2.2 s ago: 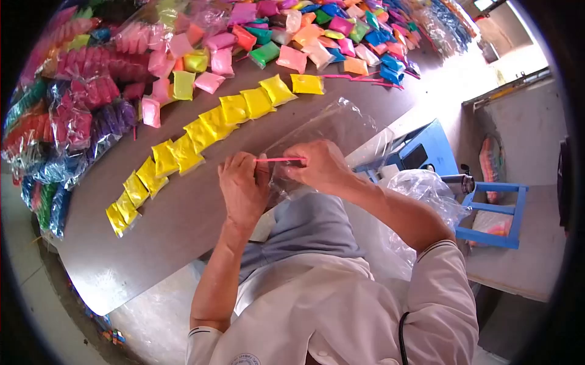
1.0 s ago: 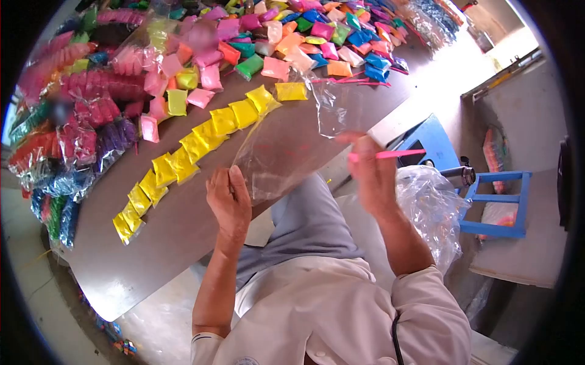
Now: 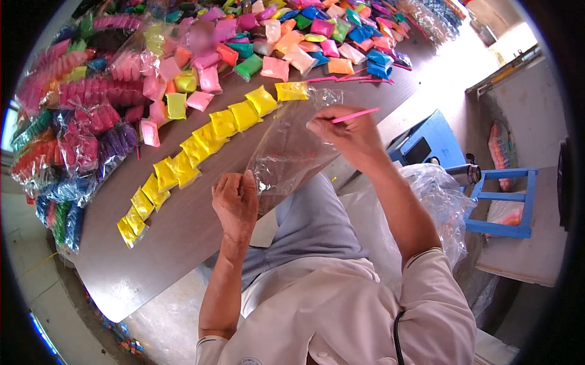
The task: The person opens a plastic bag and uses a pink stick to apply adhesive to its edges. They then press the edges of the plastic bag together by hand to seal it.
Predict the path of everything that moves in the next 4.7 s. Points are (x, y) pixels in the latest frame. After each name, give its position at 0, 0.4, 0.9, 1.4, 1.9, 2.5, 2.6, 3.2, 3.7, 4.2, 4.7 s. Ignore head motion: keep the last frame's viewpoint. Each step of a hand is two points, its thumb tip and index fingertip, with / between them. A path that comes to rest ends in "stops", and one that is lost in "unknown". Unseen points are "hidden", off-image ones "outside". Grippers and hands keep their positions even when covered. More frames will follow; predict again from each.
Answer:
clear plastic bag: (294, 146) (307, 145) (302, 140) (302, 145) (298, 145) (296, 147) (295, 149) (300, 145) (300, 144) (297, 146) (292, 139)
pink stick: (353, 116) (340, 135) (329, 146) (322, 168) (321, 164) (331, 138) (328, 150) (331, 174) (321, 174) (371, 104) (357, 80)
right hand: (316, 122)/(316, 121) (323, 147)/(321, 146) (316, 148)/(313, 152) (318, 169)/(312, 168) (312, 165)/(308, 164) (315, 147)/(315, 146) (314, 152)/(313, 152) (318, 170)/(317, 169) (303, 172)/(308, 171) (332, 93)/(331, 93) (358, 83)/(369, 61)

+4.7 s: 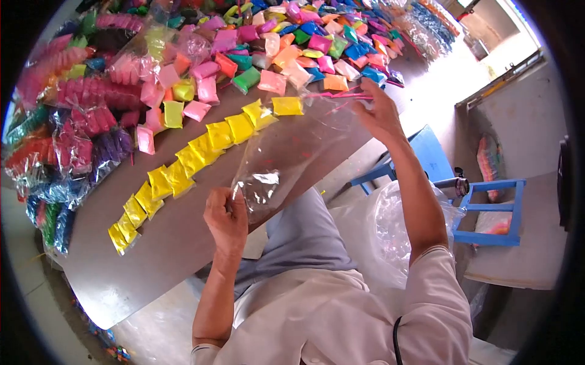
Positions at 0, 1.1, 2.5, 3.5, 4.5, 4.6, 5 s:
clear plastic bag: (288, 153) (357, 150) (417, 102) (352, 110) (354, 125) (350, 124) (316, 136)
pink stick: (351, 97) (331, 108) stops
left hand: (238, 190)/(233, 199) (310, 174)/(303, 173) (365, 107)/(354, 113) (301, 143)/(295, 156) (296, 161)/(288, 165) (292, 160)/(286, 167) (292, 183)/(287, 195)
right hand: (353, 101)/(364, 80) (352, 181)/(355, 163) (460, 124)/(456, 114) (344, 171)/(344, 167) (356, 164)/(345, 163) (354, 164)/(345, 163) (380, 163)/(375, 159)

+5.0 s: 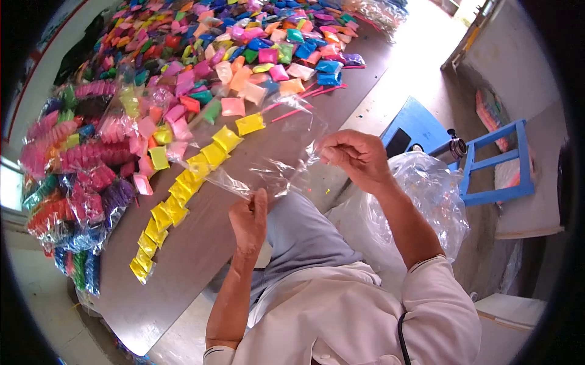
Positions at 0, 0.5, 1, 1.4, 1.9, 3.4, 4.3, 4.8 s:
clear plastic bag: (263, 146) (271, 159) (267, 203) (279, 214) (255, 186) (254, 186) (270, 189) (265, 191)
left hand: (259, 192)/(261, 203) (214, 205)/(222, 214) (215, 184)/(212, 183) (202, 187)/(209, 181) (195, 205)/(210, 214) (205, 212)/(217, 232) (223, 214)/(230, 235) (219, 215)/(231, 233)
right hand: (324, 152)/(320, 149) (297, 165)/(302, 158) (333, 191)/(313, 183) (340, 180)/(307, 179) (301, 118)/(288, 113) (359, 101)/(358, 96) (323, 123)/(323, 123) (355, 108)/(349, 95)

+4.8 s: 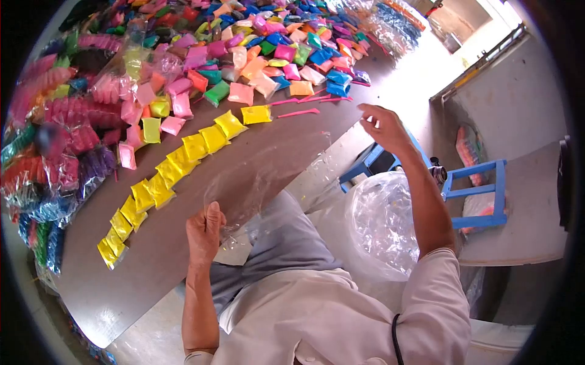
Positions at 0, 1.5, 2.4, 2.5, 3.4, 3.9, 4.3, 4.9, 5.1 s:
clear plastic bag: (267, 184) (254, 190) (239, 201) (218, 204) (226, 205) stops
pink stick: (299, 113) (316, 102) (293, 144) (288, 144) (300, 153) (295, 154) (305, 140) (318, 126) (299, 120)
left hand: (215, 203)/(222, 224) (197, 204)/(199, 231) (217, 185)/(205, 181) (267, 181)/(256, 174) (286, 176)/(270, 173) stops
right hand: (363, 122)/(359, 108) (317, 116)/(318, 117) (291, 165)/(292, 164) (286, 164)/(288, 162) (288, 153)/(289, 150) (286, 151)/(285, 149) (294, 135)/(292, 132) (318, 121)/(315, 115) (307, 118)/(307, 107)

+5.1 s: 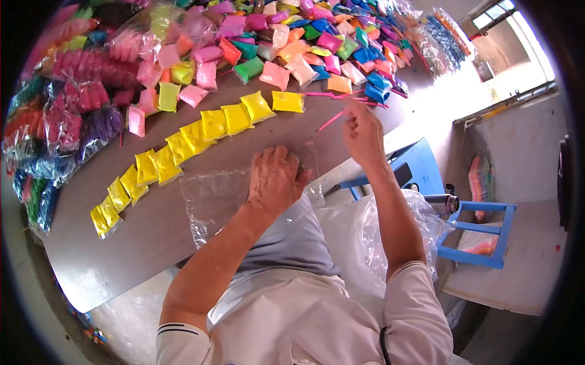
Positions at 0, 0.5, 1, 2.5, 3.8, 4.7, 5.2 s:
clear plastic bag: (239, 193) (239, 194) (241, 192) (255, 196) (255, 173) stops
left hand: (306, 174)/(291, 167) (306, 176)/(292, 167) (305, 173)/(292, 169) (189, 201)/(200, 204) (187, 189)/(198, 196) (199, 212)/(202, 216) (200, 212)/(203, 215)
right hand: (343, 119)/(346, 108) (325, 129)/(327, 133) (330, 152)/(338, 136) (331, 155)/(330, 149) (247, 222)/(239, 208) (252, 220)/(247, 212) (254, 222)/(249, 216)

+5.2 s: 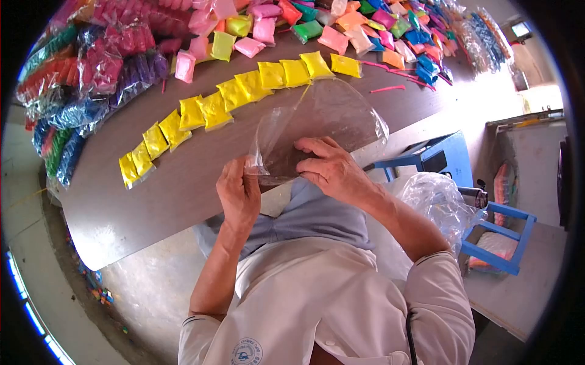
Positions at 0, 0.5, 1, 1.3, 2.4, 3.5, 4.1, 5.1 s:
clear plastic bag: (318, 126) (319, 124) (312, 124) (324, 129) (312, 142) (263, 150) (257, 152) (262, 150)
left hand: (250, 161)/(252, 165) (255, 161)/(255, 162) (247, 156)/(254, 165) (240, 159)/(248, 165) (240, 152)/(251, 165) (195, 172)/(210, 172) stops
right hand: (305, 178)/(302, 170) (310, 176)/(309, 170) (312, 179)/(309, 172) (302, 178)/(301, 173) (338, 151)/(341, 147) (270, 182)/(269, 173) (270, 177)/(271, 179) (302, 177)/(300, 176)

